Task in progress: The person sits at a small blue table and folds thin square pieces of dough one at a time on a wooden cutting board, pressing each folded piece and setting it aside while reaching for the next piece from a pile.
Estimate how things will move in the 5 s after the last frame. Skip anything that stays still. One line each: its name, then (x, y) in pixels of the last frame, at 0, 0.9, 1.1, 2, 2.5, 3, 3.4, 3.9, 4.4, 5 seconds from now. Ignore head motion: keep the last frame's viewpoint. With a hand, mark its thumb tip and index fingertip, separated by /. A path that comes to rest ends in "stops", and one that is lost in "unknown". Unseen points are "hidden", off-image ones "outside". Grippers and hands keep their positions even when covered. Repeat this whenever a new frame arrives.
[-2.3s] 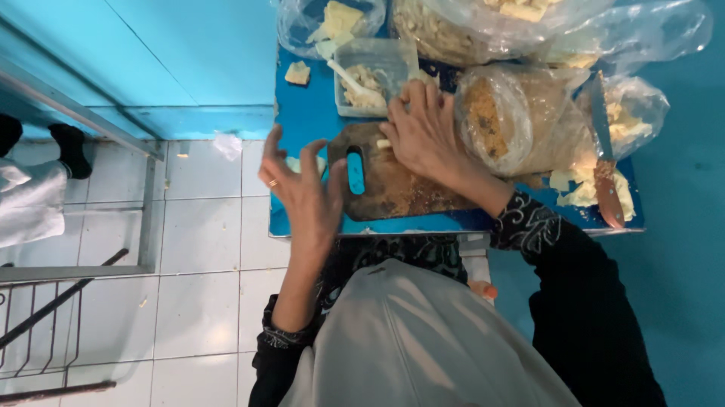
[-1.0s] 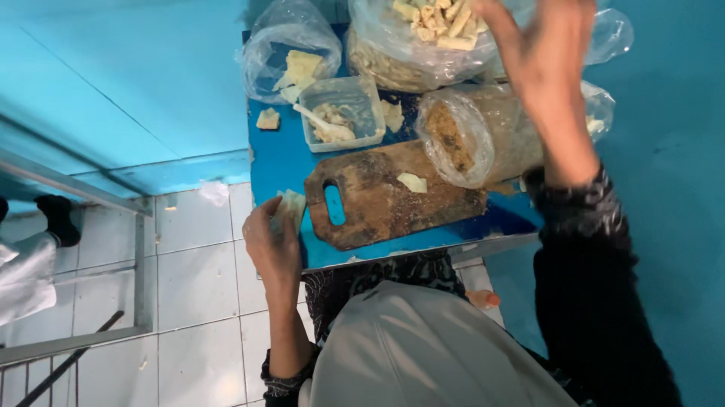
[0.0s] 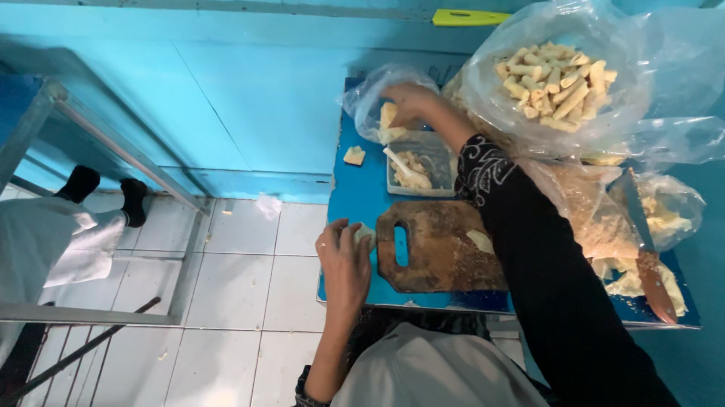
stack of thin dough sheets: (391, 120) (397, 115) (397, 157) (441, 226) (380, 207) (365, 204) (359, 226) stops
left hand: (365, 239)/(358, 225) (366, 239)/(355, 226) (375, 240)/(358, 217) (447, 242)/(436, 232) (380, 207)/(377, 205) (381, 211)/(362, 188) (427, 249)/(434, 237) (369, 245)/(386, 227) (336, 260)/(365, 226) (430, 267)/(426, 257)
right hand: (372, 137)/(357, 92) (390, 94)/(391, 81) (402, 145)/(393, 132) (458, 241)/(462, 228) (480, 238)/(477, 227) (515, 222)/(514, 217) (455, 264)/(453, 252) (477, 231)/(473, 222) (391, 262)/(393, 243) (436, 267)/(441, 259)

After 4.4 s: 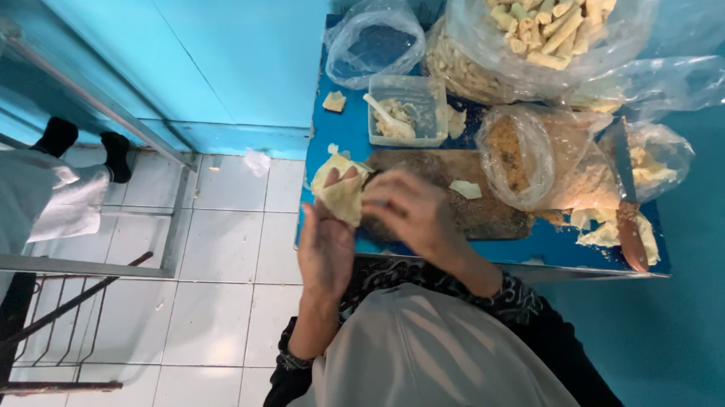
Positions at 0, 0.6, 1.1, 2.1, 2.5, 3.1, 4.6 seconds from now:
thin dough sheet: hidden hidden (467, 173) (417, 176) (417, 176) hidden hidden
thin dough sheet: hidden hidden (375, 202) (421, 218) (415, 196) stops
left hand: (305, 204)/(338, 172) (405, 214)/(402, 204) (362, 205)/(366, 200) (414, 221)/(405, 200) (403, 211)/(405, 193) (409, 225)/(416, 201) (408, 228)/(413, 204)
right hand: (363, 207)/(364, 187) (412, 215)/(418, 207) (458, 182)/(460, 177) (440, 218)/(439, 206) (426, 201)/(430, 181) (455, 134)/(443, 127) (465, 161)/(440, 144)

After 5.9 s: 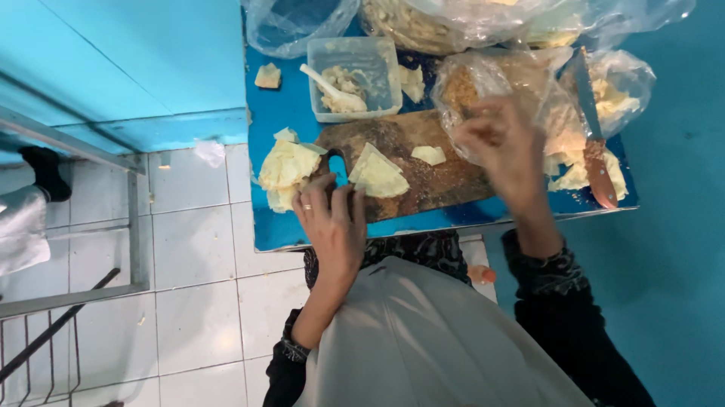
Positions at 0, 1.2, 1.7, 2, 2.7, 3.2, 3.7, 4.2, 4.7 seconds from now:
thin dough sheet: (377, 174) (375, 170) (380, 172) (377, 170) (376, 168) (371, 162) stops
left hand: (358, 190)/(348, 188) (369, 189)/(371, 173) (368, 186)/(367, 171) (372, 185)/(371, 174) (369, 196)/(366, 188) (372, 183)/(363, 178) (367, 186)/(361, 180) (366, 175)/(357, 167) (362, 176)/(360, 169)
right hand: (453, 137)/(463, 113) (404, 186)/(406, 170) (403, 192)/(405, 172) (404, 187)/(404, 167) (394, 188)/(392, 178) (383, 182)/(394, 171) (387, 185)/(389, 171) (380, 172)/(388, 166) (382, 167)/(387, 159)

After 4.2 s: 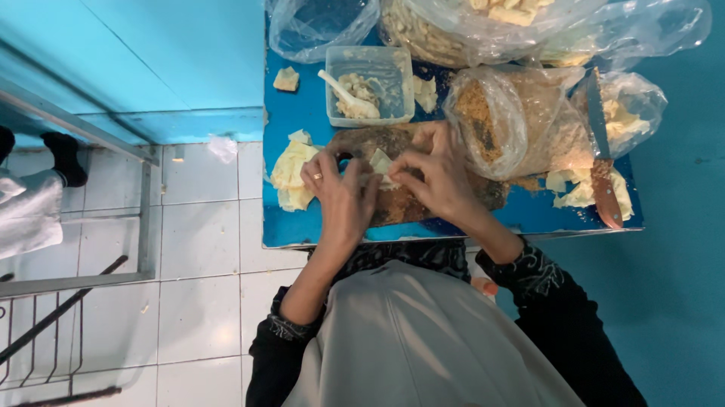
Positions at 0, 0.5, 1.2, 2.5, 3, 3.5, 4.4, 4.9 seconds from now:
left hand: (375, 180)/(367, 172) (371, 180)/(370, 174) (370, 190)/(357, 176) (363, 183)/(356, 178) (367, 181)/(364, 179) (372, 182)/(374, 169) (365, 192)/(363, 180) (372, 178)/(366, 163)
right hand: (389, 178)/(398, 173) (391, 173)/(397, 166) (384, 161)/(394, 147) (487, 143)/(489, 131) (390, 181)/(387, 165) (411, 182)/(407, 169) (395, 180)/(395, 167) (385, 172)/(384, 164)

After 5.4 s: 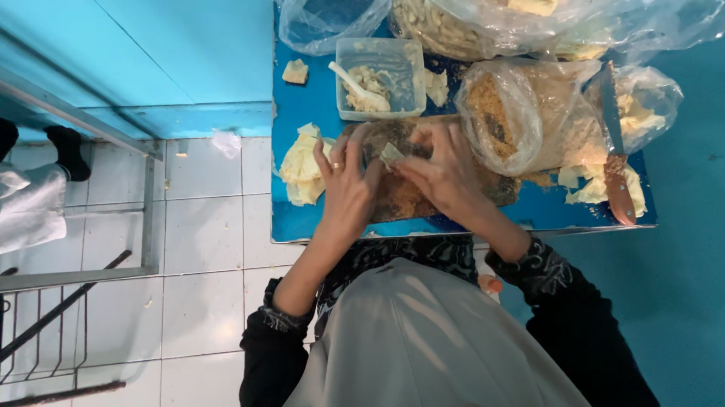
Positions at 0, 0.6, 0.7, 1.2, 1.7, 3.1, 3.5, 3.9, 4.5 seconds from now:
stack of thin dough sheets: (302, 159) (302, 159) (302, 159) (302, 159) (302, 159) (314, 174) (323, 159) (347, 162) (312, 169)
left hand: (377, 175)/(376, 160) (382, 169)/(378, 156) (379, 173)/(377, 160) (379, 164)/(379, 151) (352, 165)/(357, 145) (309, 160)/(302, 157) (301, 167)/(307, 167) (349, 182)/(352, 187) (293, 155)/(293, 148)
right hand: (400, 173)/(403, 163) (399, 169)/(405, 161) (403, 167)/(407, 159) (403, 163)/(403, 153) (393, 146)/(397, 136) outside (347, 178)/(342, 148) (376, 168)/(370, 155) (443, 169)/(440, 162)

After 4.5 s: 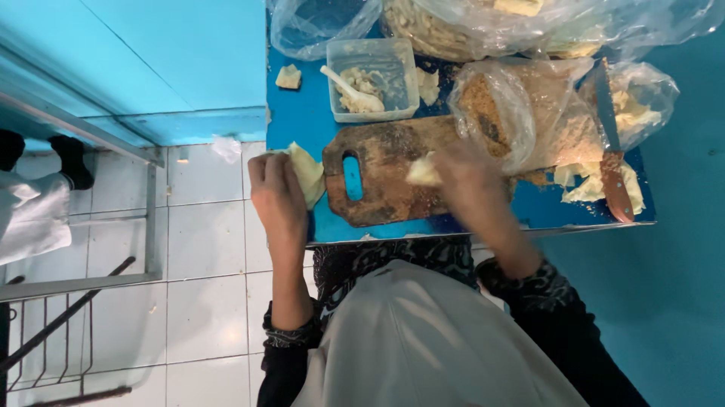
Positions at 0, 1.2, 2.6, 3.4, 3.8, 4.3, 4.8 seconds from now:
thin dough sheet: hidden hidden (403, 146) (394, 168) stops
thin dough sheet: (424, 171) (381, 191) (338, 197) (390, 207) (395, 202) (397, 207) (399, 198)
left hand: (286, 159)/(286, 153) (361, 192)/(366, 188) (310, 203)/(316, 196) (371, 215)/(361, 207) (369, 208)/(366, 192) (386, 205)/(373, 189) (398, 211)/(381, 186)
right hand: (436, 170)/(433, 163) (397, 193)/(398, 185) (409, 155)/(407, 147) (407, 204)/(406, 175) (405, 198)/(406, 188) (421, 188)/(417, 184) (416, 203)/(412, 196)

